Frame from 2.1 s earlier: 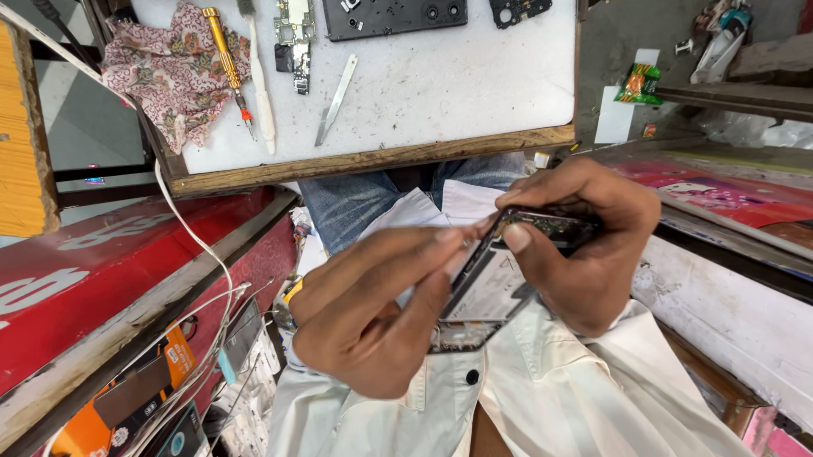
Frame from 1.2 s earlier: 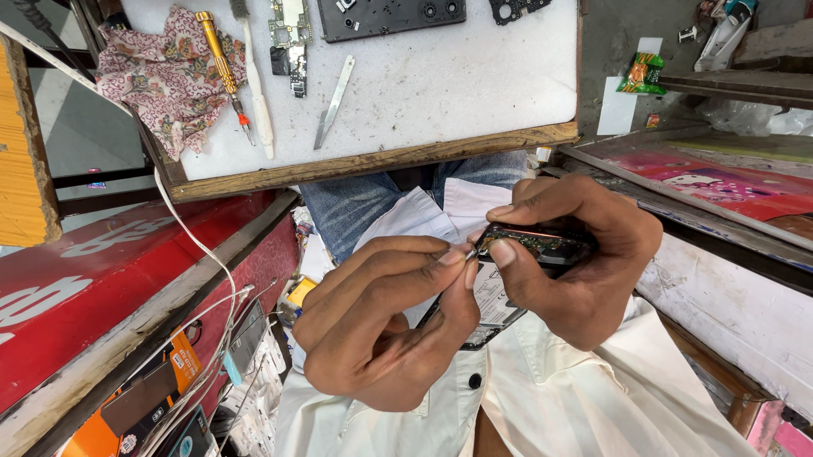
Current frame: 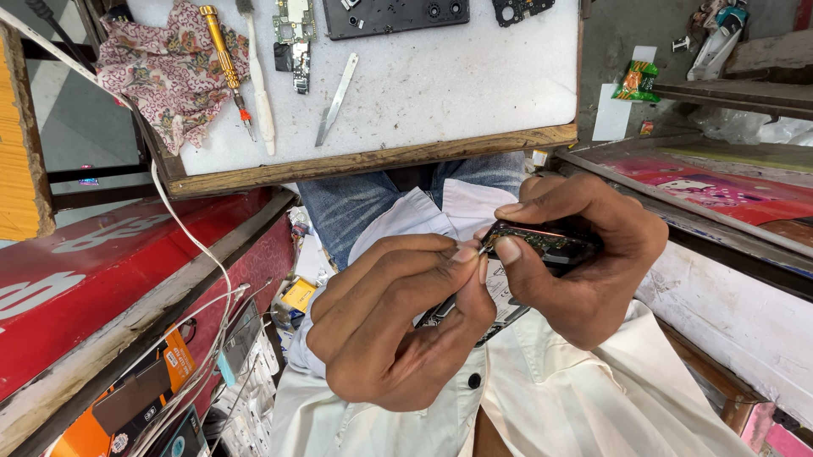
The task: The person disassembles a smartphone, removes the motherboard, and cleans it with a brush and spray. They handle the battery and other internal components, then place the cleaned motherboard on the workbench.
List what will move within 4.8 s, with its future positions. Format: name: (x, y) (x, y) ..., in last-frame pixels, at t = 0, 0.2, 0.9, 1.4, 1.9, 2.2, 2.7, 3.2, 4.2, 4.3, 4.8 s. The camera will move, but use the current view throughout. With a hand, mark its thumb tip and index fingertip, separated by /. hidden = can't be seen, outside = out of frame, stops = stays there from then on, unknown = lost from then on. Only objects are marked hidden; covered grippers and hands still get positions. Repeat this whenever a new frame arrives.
opened smartphone chassis with battery: (507, 273) (507, 273) (510, 269) (516, 249) (506, 237) (505, 236) (504, 239) (503, 243) (506, 249) stops
small grey metal pry piece: (483, 250) (483, 250) (486, 254) (492, 268) (489, 228) (491, 232) (491, 232) (486, 236) (477, 247) (478, 247) (485, 243)
left hand: (481, 253)/(459, 248) (479, 255)/(461, 249) (483, 247)/(467, 247) (476, 262)/(461, 255) (485, 240)/(475, 239) (494, 241)/(477, 235) (495, 244)/(477, 236) (484, 243)/(470, 238) (468, 248)/(463, 252) (470, 248)/(466, 251) (483, 248)/(475, 247)
right hand: (510, 239)/(522, 230) (510, 239)/(524, 229) (507, 237)/(524, 229) (518, 207)/(531, 203) (509, 195)/(529, 193) (510, 196)/(531, 194) (510, 199)/(529, 197) (506, 204)/(525, 201) (511, 216)/(527, 216) stops

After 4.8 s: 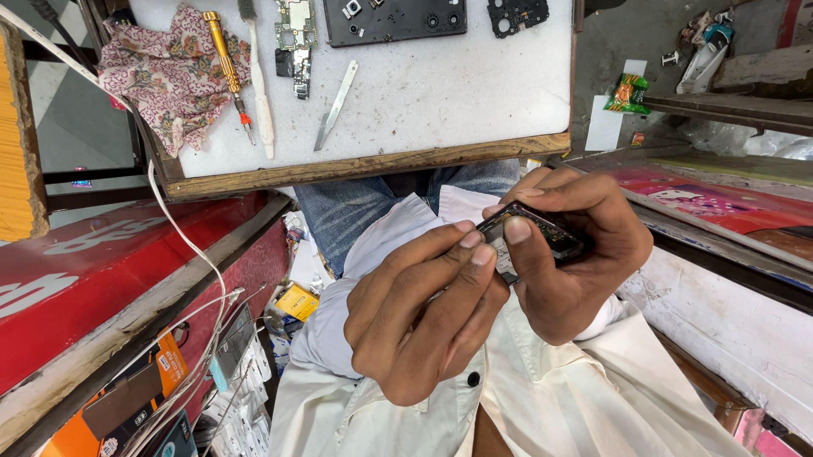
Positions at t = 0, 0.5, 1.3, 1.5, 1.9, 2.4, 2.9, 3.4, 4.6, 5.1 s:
opened smartphone chassis with battery: (512, 242) (512, 247) (478, 239) (470, 227) (476, 220) (486, 223) (489, 226) (488, 231) (491, 250) (512, 272)
small grey metal pry piece: (492, 234) (493, 238) (332, 121) (304, 93) (301, 102) stops
left hand: (485, 244)/(480, 240) (486, 251)/(481, 249) (321, 131)/(308, 114) (305, 98)/(291, 84) (431, 178)/(434, 148) (449, 187)/(447, 171) (450, 194)/(448, 179) (449, 195)/(450, 184) (464, 220)/(457, 200) (482, 266)/(468, 249)
right hand: (515, 209)/(530, 213) (517, 215)/(535, 214) (509, 181)/(520, 175) (478, 173)/(484, 154) (468, 165)/(476, 151) (472, 178)/(485, 163) (470, 185)/(485, 168) (469, 189)/(487, 171) (481, 202)/(504, 189) (501, 260)/(529, 243)

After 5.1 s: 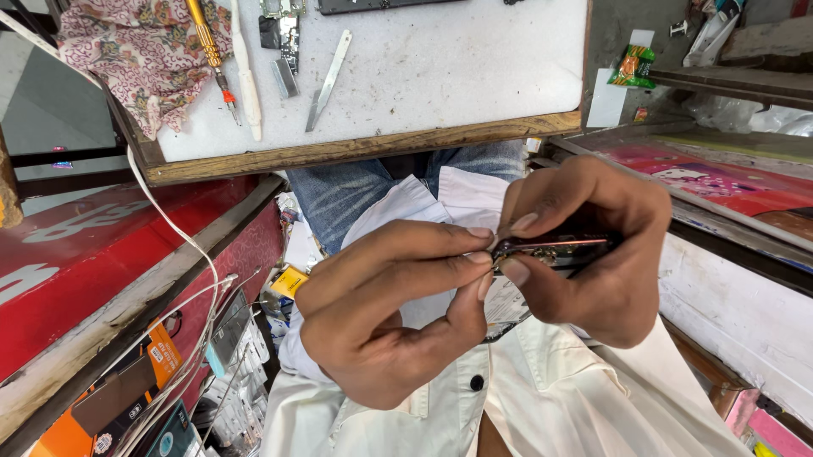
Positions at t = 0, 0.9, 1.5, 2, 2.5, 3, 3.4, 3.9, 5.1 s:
opened smartphone chassis with battery: (521, 273) (521, 260) (523, 258) (520, 258) (519, 256) (518, 256) (516, 257) (513, 268) (511, 268)
left hand: (488, 266)/(474, 249) (485, 258)/(466, 239) (481, 254)/(465, 242) (485, 257)/(467, 242) (483, 253)/(463, 237) (485, 252)/(463, 239) (481, 249)/(463, 234) stops
right hand: (508, 257)/(539, 239) (503, 248)/(536, 234) (497, 251)/(531, 237) (501, 249)/(529, 229) (497, 245)/(528, 229) (501, 244)/(531, 232) (496, 241)/(525, 230) (501, 242)/(530, 223) (497, 240)/(522, 218)

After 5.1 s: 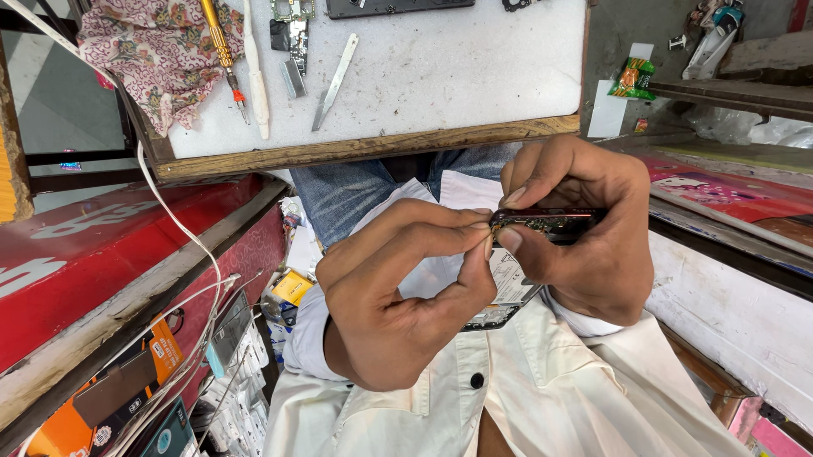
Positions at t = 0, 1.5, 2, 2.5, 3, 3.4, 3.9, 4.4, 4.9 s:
opened smartphone chassis with battery: (513, 264) (420, 87) (423, 92) (497, 77) (522, 61) (452, 79) (398, 99) (389, 89) (392, 90)
small grey metal pry piece: (295, 79) (287, 65) (269, 65) stops
thin flat steel tweezers: (335, 83) (335, 83) (335, 83) (335, 83) (317, 70) (326, 77) (229, 96) (339, 63) (438, 34)
left hand: (489, 243)/(472, 227) (307, 79)/(282, 80) (254, 79)/(242, 69) (249, 108)/(238, 88) (318, 108)/(307, 103) (308, 113)/(298, 106) (253, 92)/(234, 103) (399, 91)/(404, 83) (413, 49)/(434, 27)
right hand: (499, 237)/(524, 216) (483, 55)/(476, 39) (477, 67)/(477, 43) (575, 49)/(572, 51) (610, 38)/(600, 41) (534, 43)/(525, 44) (458, 50)/(452, 50) (449, 53)/(435, 39) (450, 51)/(436, 42)

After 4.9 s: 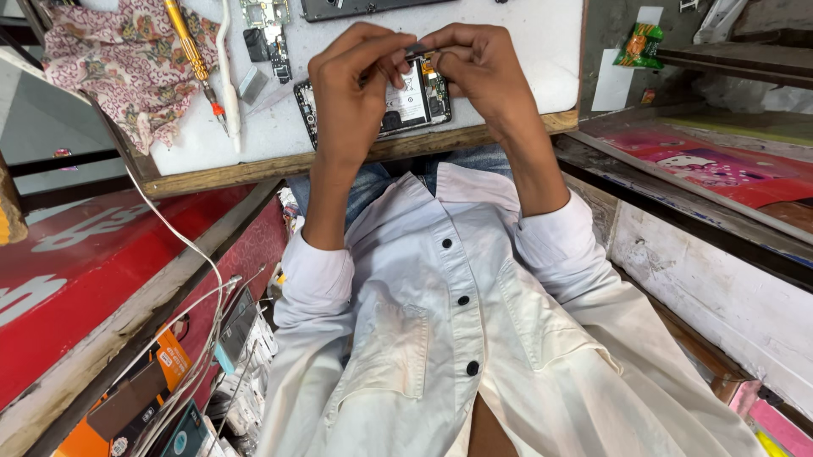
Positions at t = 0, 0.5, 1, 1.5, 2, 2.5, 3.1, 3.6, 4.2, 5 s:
opened smartphone chassis with battery: (376, 102) (365, 146) stops
thin flat steel tweezers: (417, 48) (439, 47) (431, 52) (431, 53) (429, 54) (431, 54) (434, 55) hidden hidden (439, 73)
left hand: (394, 60)/(414, 37) (405, 66)/(404, 56) (407, 72)/(399, 68) (406, 76)/(400, 70) (404, 77)/(400, 70) (404, 77)/(398, 71) (404, 78)/(399, 69) (372, 152)/(366, 145) (277, 277)/(267, 277) (406, 91)/(411, 74)
right hand: (434, 57)/(420, 47) (435, 63)/(432, 49) (434, 59)/(444, 46) (433, 59)/(445, 48) (432, 59)/(445, 48) (434, 59)/(449, 50) (433, 61)/(448, 50) (394, 133)/(400, 126) (282, 256)/(292, 248) (423, 74)/(438, 62)

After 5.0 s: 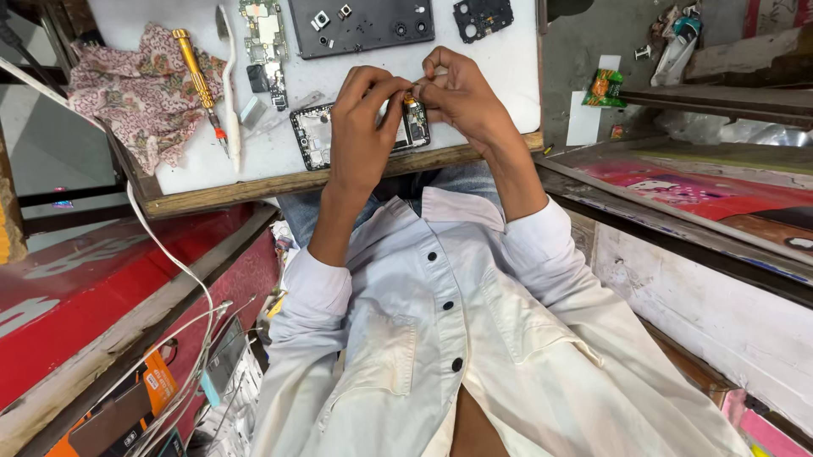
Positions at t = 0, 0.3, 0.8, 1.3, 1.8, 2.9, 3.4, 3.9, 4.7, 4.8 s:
left hand: (400, 93)/(404, 79) (409, 94)/(410, 81) (411, 97)/(412, 84) (410, 99)/(413, 84) stops

